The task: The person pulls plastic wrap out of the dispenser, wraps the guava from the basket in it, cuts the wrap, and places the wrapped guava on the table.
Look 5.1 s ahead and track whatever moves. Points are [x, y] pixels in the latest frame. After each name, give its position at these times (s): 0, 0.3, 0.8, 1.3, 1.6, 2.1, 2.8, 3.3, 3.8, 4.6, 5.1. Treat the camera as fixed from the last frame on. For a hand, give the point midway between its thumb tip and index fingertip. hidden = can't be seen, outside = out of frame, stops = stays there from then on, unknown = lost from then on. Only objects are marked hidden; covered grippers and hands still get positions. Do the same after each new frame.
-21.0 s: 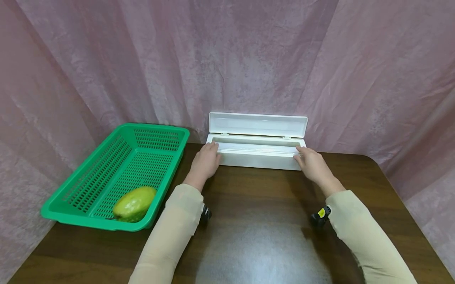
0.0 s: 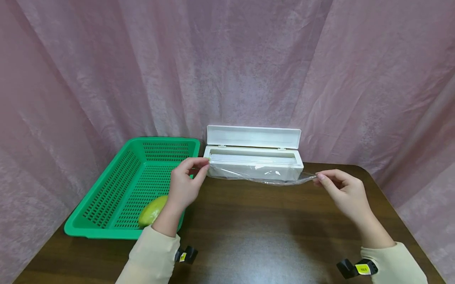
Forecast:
clear plastic wrap: [259, 174] [259, 180] [257, 182] [258, 179] [259, 185] [256, 191] [257, 195] stops
left hand: [207, 164] [211, 171] [210, 179] [208, 182] [215, 194] [215, 207] [214, 217] [213, 221] [218, 213] [217, 200] [204, 194]
right hand: [315, 176] [311, 185] [308, 191] [308, 190] [309, 195] [305, 206] [302, 217] [305, 227] stops

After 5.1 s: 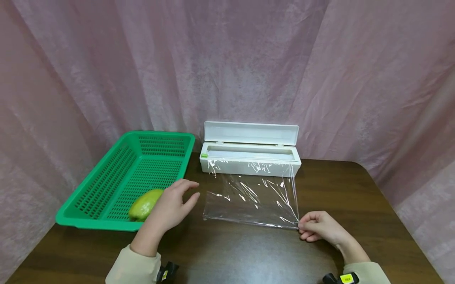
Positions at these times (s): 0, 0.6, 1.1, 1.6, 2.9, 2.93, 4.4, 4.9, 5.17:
green guava: [147, 204] [147, 204] [147, 204] [147, 204] [154, 202] [154, 202] [154, 188] [155, 186] [156, 184]
left hand: [198, 189] [182, 188] [171, 187] [162, 191] [157, 199] [157, 199] [154, 183] [154, 181] [155, 179]

